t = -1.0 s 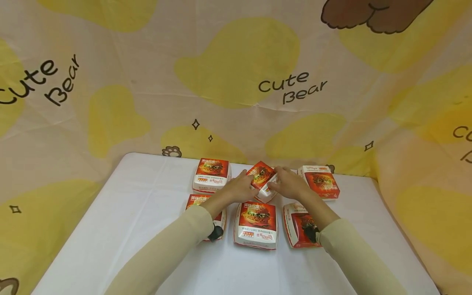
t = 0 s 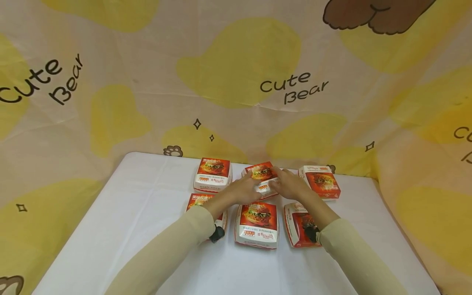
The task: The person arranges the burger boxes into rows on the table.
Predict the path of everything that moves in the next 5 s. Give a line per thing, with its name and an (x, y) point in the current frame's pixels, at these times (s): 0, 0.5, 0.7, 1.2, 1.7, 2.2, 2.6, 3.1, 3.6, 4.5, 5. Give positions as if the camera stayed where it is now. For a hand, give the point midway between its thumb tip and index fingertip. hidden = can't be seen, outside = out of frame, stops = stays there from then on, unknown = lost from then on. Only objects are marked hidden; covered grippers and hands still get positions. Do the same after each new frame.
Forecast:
left hand: (260, 188) (259, 187) (258, 187) (256, 185) (256, 184) (256, 185) (258, 182) (281, 203) (295, 228) (301, 241) (297, 239)
right hand: (268, 174) (269, 174) (269, 174) (271, 174) (270, 174) (270, 174) (277, 178) (294, 191) (305, 206) stops

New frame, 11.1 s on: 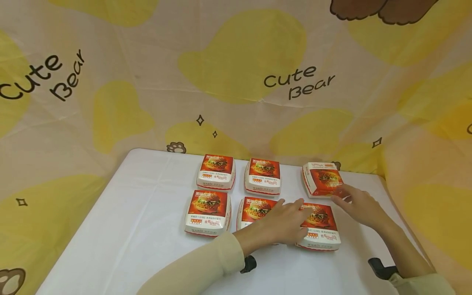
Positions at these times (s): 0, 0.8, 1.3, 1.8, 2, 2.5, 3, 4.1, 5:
red and white burger box: (324, 179) (324, 179) (323, 179) (318, 179) (315, 180) (314, 180) stops
left hand: (309, 222) (306, 182) (308, 179) (308, 183) (309, 188) (309, 192) (311, 186) (313, 195) (309, 191)
right hand: (330, 196) (332, 173) (329, 176) (322, 177) stops

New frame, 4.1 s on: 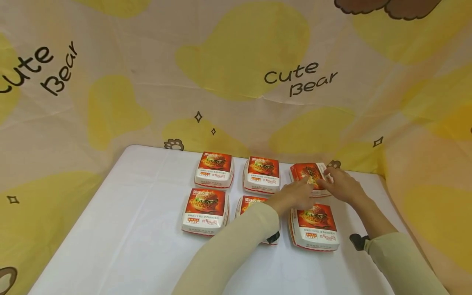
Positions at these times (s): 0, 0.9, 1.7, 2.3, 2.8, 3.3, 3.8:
left hand: (313, 195) (308, 191) (308, 193) (307, 194) (303, 198) stops

